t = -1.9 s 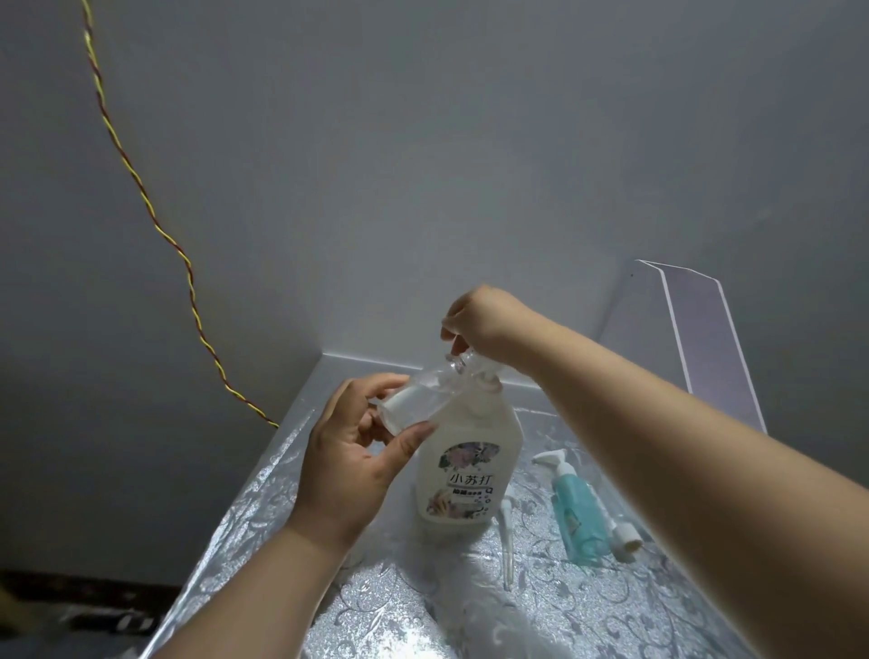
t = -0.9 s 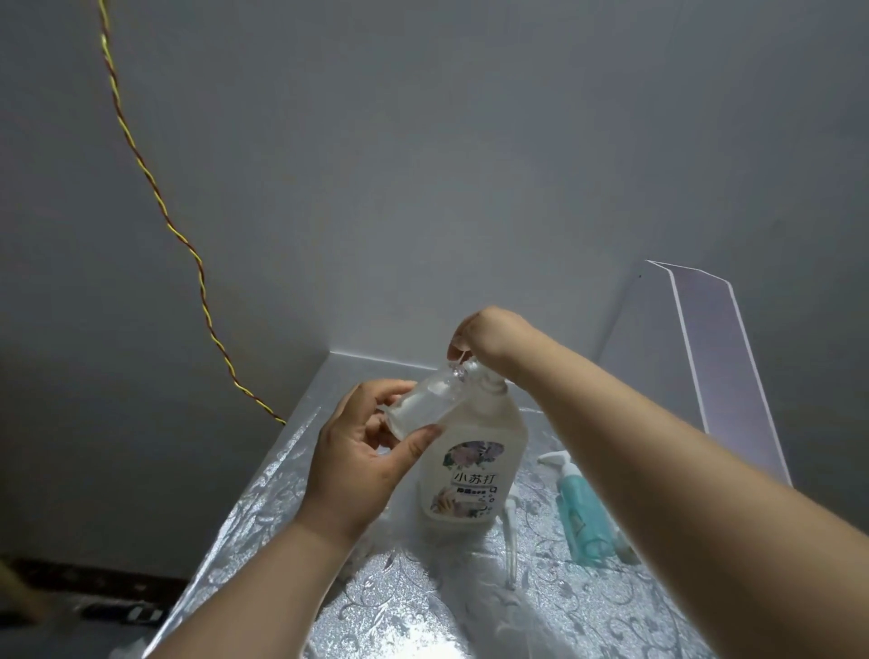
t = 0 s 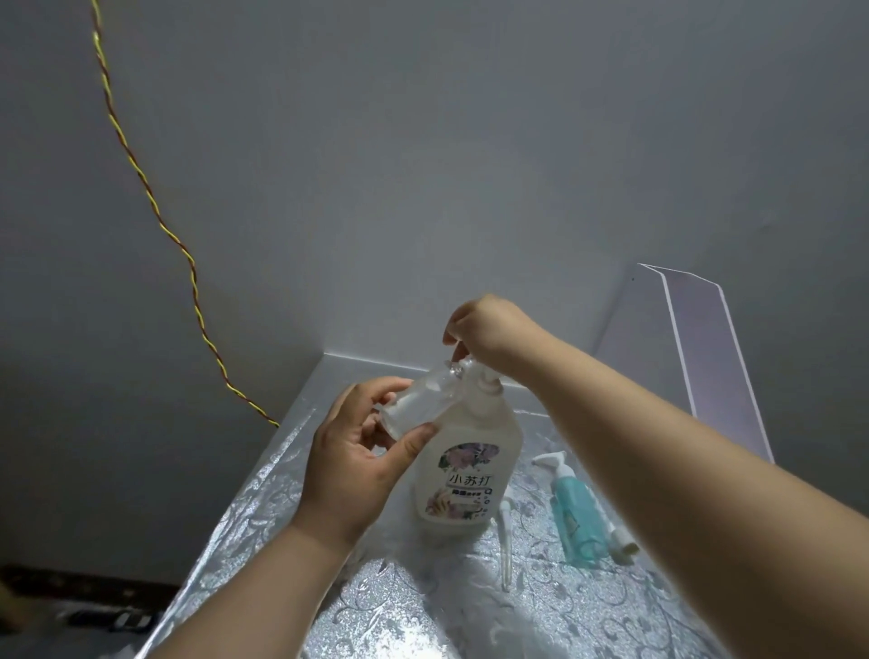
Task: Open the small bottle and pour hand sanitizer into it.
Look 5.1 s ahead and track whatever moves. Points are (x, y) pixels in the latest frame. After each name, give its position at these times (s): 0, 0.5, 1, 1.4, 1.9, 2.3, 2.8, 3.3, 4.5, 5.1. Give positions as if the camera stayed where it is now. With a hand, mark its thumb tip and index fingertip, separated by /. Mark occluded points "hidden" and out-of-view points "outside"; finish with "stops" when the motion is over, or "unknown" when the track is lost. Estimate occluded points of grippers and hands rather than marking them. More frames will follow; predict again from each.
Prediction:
right hand: (461, 330)/(453, 337) (458, 346)/(448, 350) (458, 329)/(451, 337) (460, 337)/(452, 342) (457, 345)/(449, 347) (450, 315)/(452, 325) (460, 343)/(449, 349) (460, 348)/(449, 353) (452, 305)/(451, 336) (519, 367)/(509, 372)

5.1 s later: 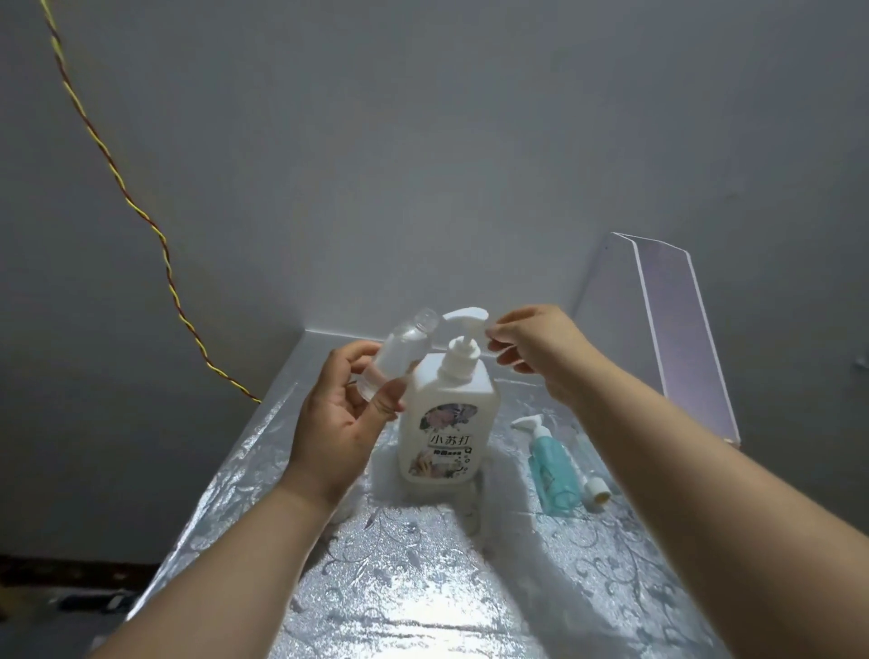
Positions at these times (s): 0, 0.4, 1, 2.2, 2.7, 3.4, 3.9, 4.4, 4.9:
small clear bottle with cartoon sticker: (398, 352) (392, 351) (389, 353) (373, 347) (366, 344) (347, 336) (341, 340) stops
small white pump cap with tube: (483, 478) (490, 476) (534, 330) (370, 268) (358, 252) (336, 246) (319, 245) (328, 247) (335, 253)
left hand: (406, 378)/(390, 347) (399, 373)/(389, 342) (401, 376)/(392, 349) (375, 356)/(386, 344) (363, 353)/(383, 345) (341, 343)/(366, 332) (329, 344)/(350, 337) (327, 349)/(346, 341) (336, 353)/(352, 342)
right hand: (496, 333)/(487, 338) (487, 454)/(499, 456) (527, 337)/(532, 348) (365, 289)/(388, 288) (335, 283)/(380, 285) (327, 283)/(328, 272) (306, 272)/(347, 279) (322, 265)/(322, 284) (317, 269)/(326, 288)

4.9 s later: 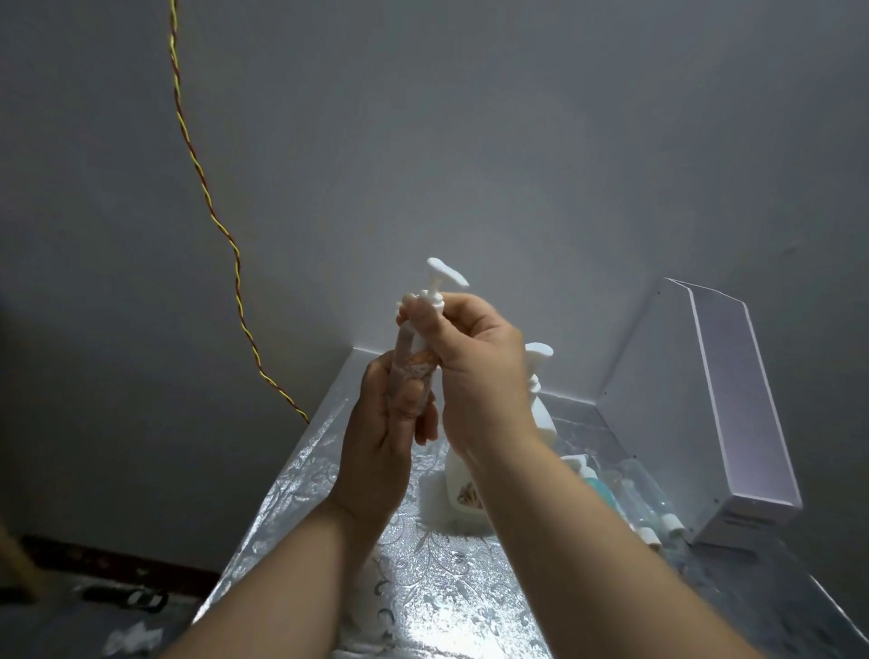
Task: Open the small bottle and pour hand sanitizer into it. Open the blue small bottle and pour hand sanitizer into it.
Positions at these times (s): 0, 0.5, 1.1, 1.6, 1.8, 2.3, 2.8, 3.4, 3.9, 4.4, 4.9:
small clear bottle with cartoon sticker: (413, 361) (489, 330) (598, 380) (554, 444) stops
small white pump cap with tube: (436, 287) (531, 246) (637, 325) (584, 403) stops
small blue bottle: (602, 492) (602, 492) (602, 492) (602, 492) (602, 492) (608, 542) (666, 483) (515, 452) (492, 451) (487, 439) (498, 453)
small white pump cap with tube: (581, 465) (581, 465) (581, 465) hidden hidden hidden (637, 373) (526, 370) (526, 380) (501, 361) (523, 384)
left hand: (413, 377)/(429, 368) (448, 398)/(446, 362) (477, 425)/(462, 386) (480, 426)/(470, 395) (482, 427)/(473, 397) (482, 433)/(479, 403) (490, 440)/(478, 407) (484, 431)/(486, 388) (487, 437)/(471, 417) (477, 427)/(458, 411) (488, 439)/(468, 413)
right hand: (406, 298)/(408, 315) (478, 256)/(483, 273) (581, 322)/(596, 330) (537, 414)/(550, 398) (571, 431)/(583, 407) (598, 464)/(589, 440) (583, 372)/(606, 340) (466, 384)/(489, 376) (453, 398)/(477, 357) (473, 393)/(503, 337) (466, 392)/(508, 339)

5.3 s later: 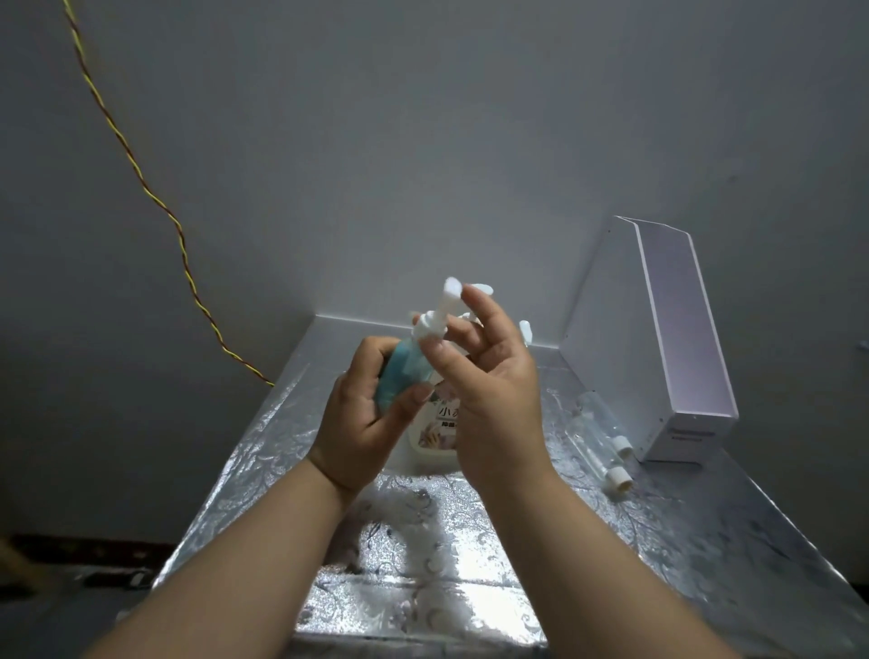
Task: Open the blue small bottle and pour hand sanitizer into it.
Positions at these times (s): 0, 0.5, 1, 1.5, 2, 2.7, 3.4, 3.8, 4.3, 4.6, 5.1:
small blue bottle: (405, 374) (413, 387) (422, 383) (418, 377) (421, 375) (414, 342) (420, 333) (412, 325) (418, 333) stops
small white pump cap with tube: (441, 310) (457, 325) (519, 316) (535, 367) (502, 438) (504, 450) stops
left hand: (427, 376)/(410, 357) (437, 385)/(422, 363) (439, 389)/(423, 370) (430, 379)/(417, 358) (432, 375)/(419, 359) (424, 360)/(405, 310) (418, 365)/(410, 326) (409, 356)/(398, 321) (421, 356)/(401, 324) stops
right hand: (417, 341)/(450, 283) (417, 350)/(457, 301) (487, 325)/(504, 296) (519, 372)/(523, 355) (507, 442)/(519, 427) (489, 253)/(484, 249) (439, 280)/(434, 280) (434, 293)/(429, 298) (434, 286)/(431, 288) (439, 306)/(426, 310) (432, 292)/(428, 295)

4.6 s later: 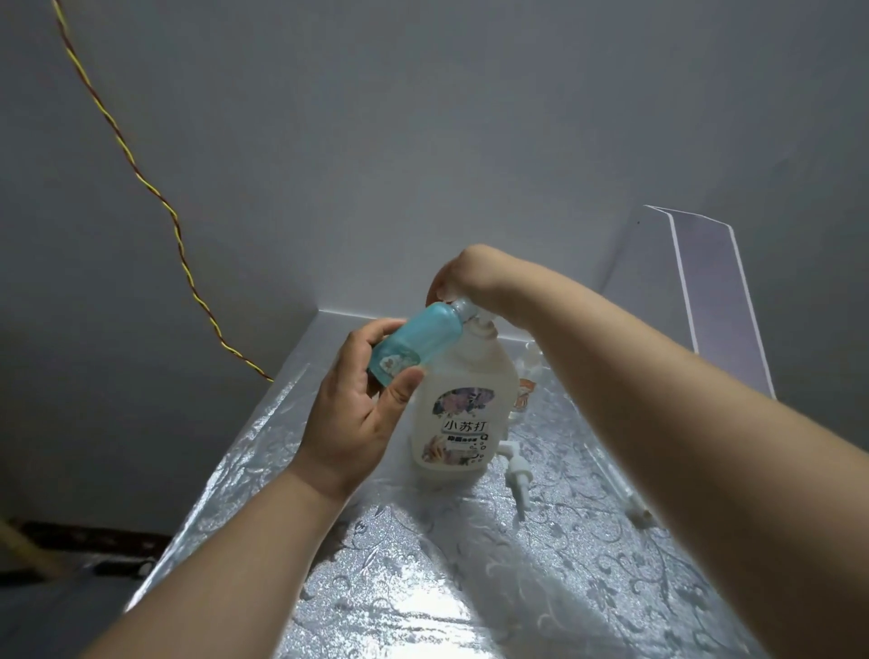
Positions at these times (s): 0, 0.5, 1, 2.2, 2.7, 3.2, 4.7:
right hand: (448, 306)/(434, 310) (440, 290)/(436, 293) (445, 293)/(436, 297) (444, 306)/(436, 305) (472, 297)/(447, 297) (455, 290)/(442, 291) (471, 295)/(437, 299)

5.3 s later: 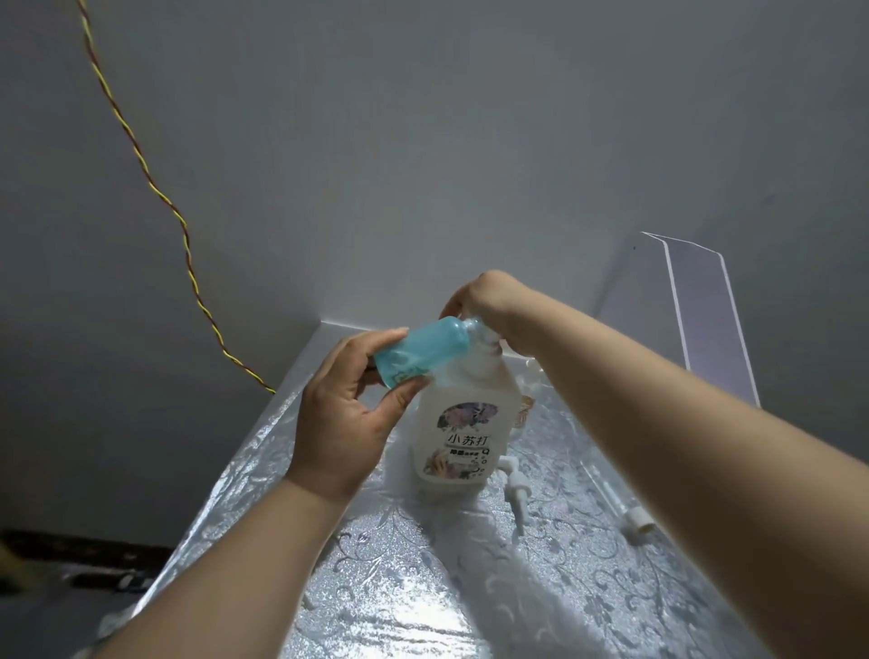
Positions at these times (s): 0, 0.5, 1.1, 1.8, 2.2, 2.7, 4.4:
right hand: (446, 320)/(448, 318) (446, 305)/(445, 304) (471, 297)/(441, 305) (463, 305)/(443, 304) (450, 317)/(449, 315) (449, 319)/(448, 317) (455, 312)/(449, 313)

